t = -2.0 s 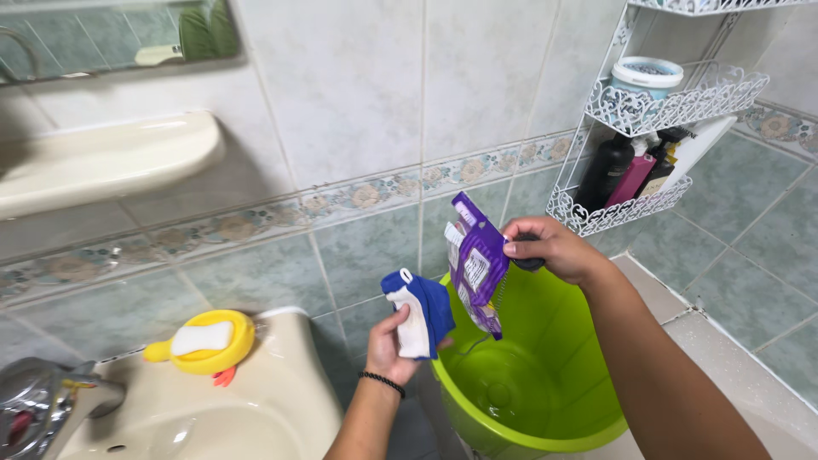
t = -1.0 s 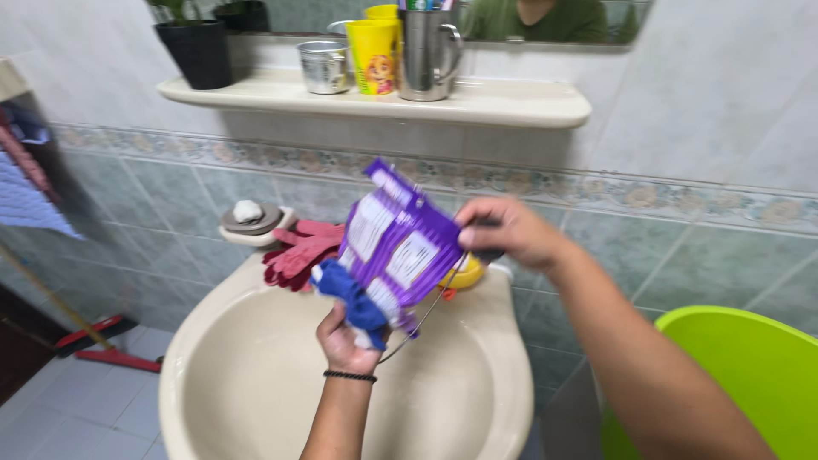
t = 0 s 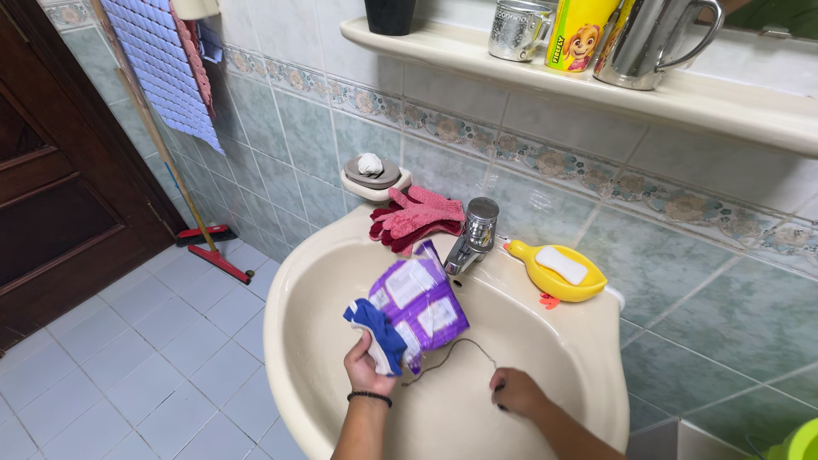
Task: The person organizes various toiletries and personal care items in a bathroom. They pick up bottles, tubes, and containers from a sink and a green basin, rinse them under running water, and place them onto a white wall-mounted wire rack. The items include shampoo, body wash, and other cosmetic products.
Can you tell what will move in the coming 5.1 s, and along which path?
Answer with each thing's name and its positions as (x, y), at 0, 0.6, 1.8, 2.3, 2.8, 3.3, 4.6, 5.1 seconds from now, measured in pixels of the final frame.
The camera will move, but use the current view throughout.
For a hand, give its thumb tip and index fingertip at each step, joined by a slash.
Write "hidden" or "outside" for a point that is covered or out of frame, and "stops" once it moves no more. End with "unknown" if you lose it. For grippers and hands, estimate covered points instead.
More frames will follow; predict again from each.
purple plastic packet: (419, 302) (440, 322) (521, 334) (526, 338) (551, 350) (585, 381) (706, 387) outside
blue and white cloth: (376, 335) (396, 348) (466, 399) (466, 399) (466, 399) (466, 399) hidden hidden
black drain plug with chain: (500, 395) (488, 407) (488, 407) (488, 407) (488, 407) (488, 407) hidden hidden
left hand: (364, 332)/(377, 317) (384, 340)/(399, 325) (462, 339)/(459, 339) (502, 315)/(500, 317) (523, 333)/(531, 290) (561, 336)/(564, 340) (717, 358)/(658, 369) outside
right hand: (496, 397)/(494, 391) (484, 312)/(478, 316) (513, 316)/(513, 322) (526, 311)/(527, 291) (520, 338)/(536, 334) (570, 364)/(577, 348) (704, 423)/(732, 363) outside

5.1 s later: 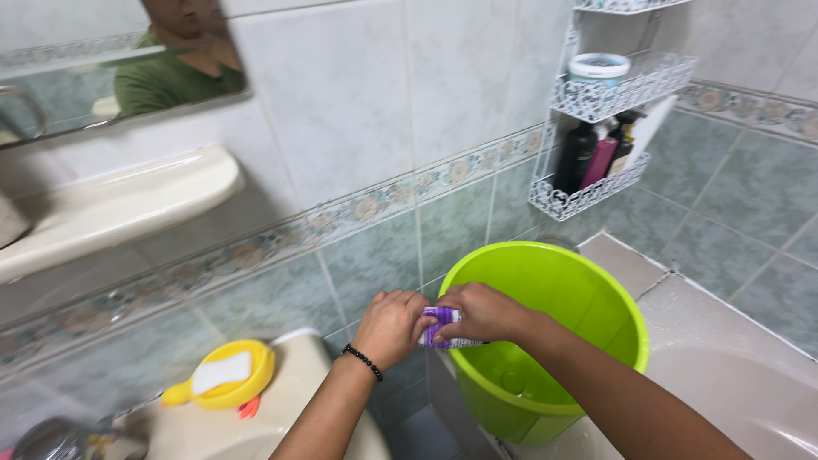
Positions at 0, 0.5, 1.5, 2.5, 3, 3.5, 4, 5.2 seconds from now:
purple plastic packet: (446, 327) (527, 283) (641, 197) (659, 170) (677, 76) (640, 80) stops
left hand: (433, 321)/(424, 311) (533, 265)/(500, 274) (634, 179)/(630, 181) (663, 153)/(651, 153) (660, 89)/(638, 75) (628, 123)/(628, 108) (623, 127)/(623, 109) (623, 129)/(623, 108)
right hand: (439, 344)/(441, 318) (531, 310)/(537, 264) (644, 218)/(668, 179) (662, 201)/(681, 145) (684, 99)/(696, 68) (641, 84)/(656, 79) (633, 85)/(642, 68) (664, 78)/(656, 73)

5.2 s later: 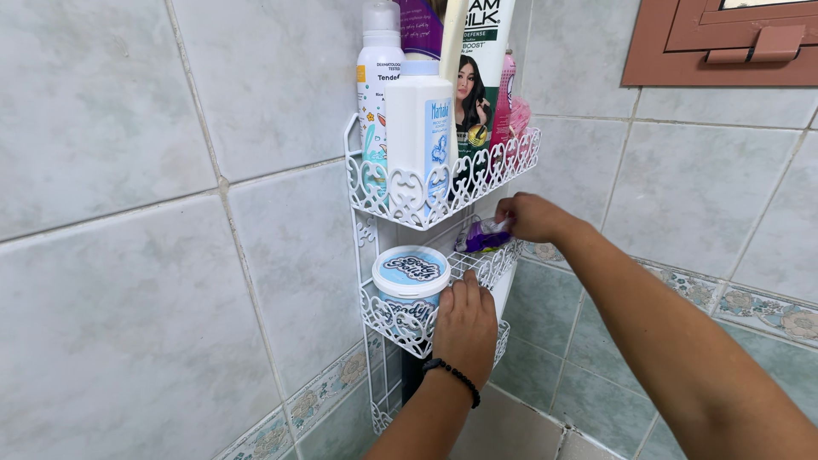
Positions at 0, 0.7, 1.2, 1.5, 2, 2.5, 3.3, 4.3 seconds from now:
purple plastic packet: (486, 235) (488, 235) (490, 235) (489, 237) (484, 237) (485, 238) (489, 239) (526, 234)
left hand: (483, 318)/(475, 288) (483, 325)/(477, 291) (485, 324)/(477, 293) (485, 326)/(477, 294) (484, 324)/(475, 288) (485, 324)/(478, 288) (481, 326)/(477, 288) (430, 392)/(437, 364)
right hand: (510, 230)/(500, 223) (513, 223)/(515, 210) (518, 221)/(518, 224) (511, 229)/(519, 237) (511, 228)/(510, 220) (516, 224)/(517, 218) (492, 234)/(515, 242) (453, 248)/(463, 260)

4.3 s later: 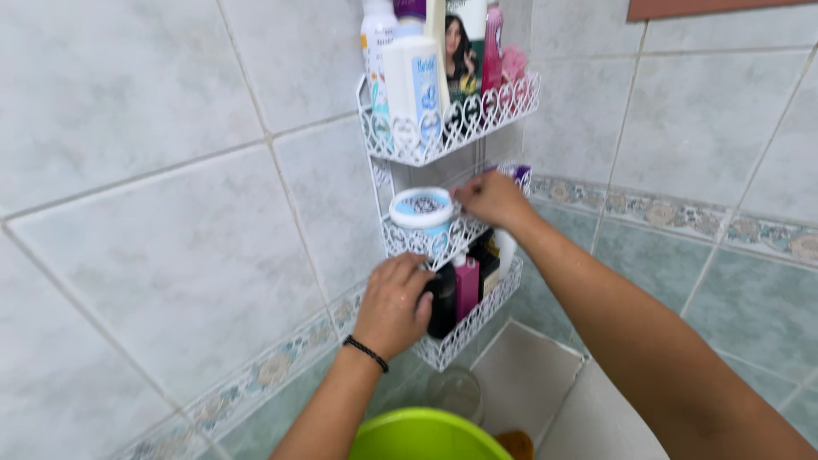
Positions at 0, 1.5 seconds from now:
right hand: (453, 192)/(464, 202) outside

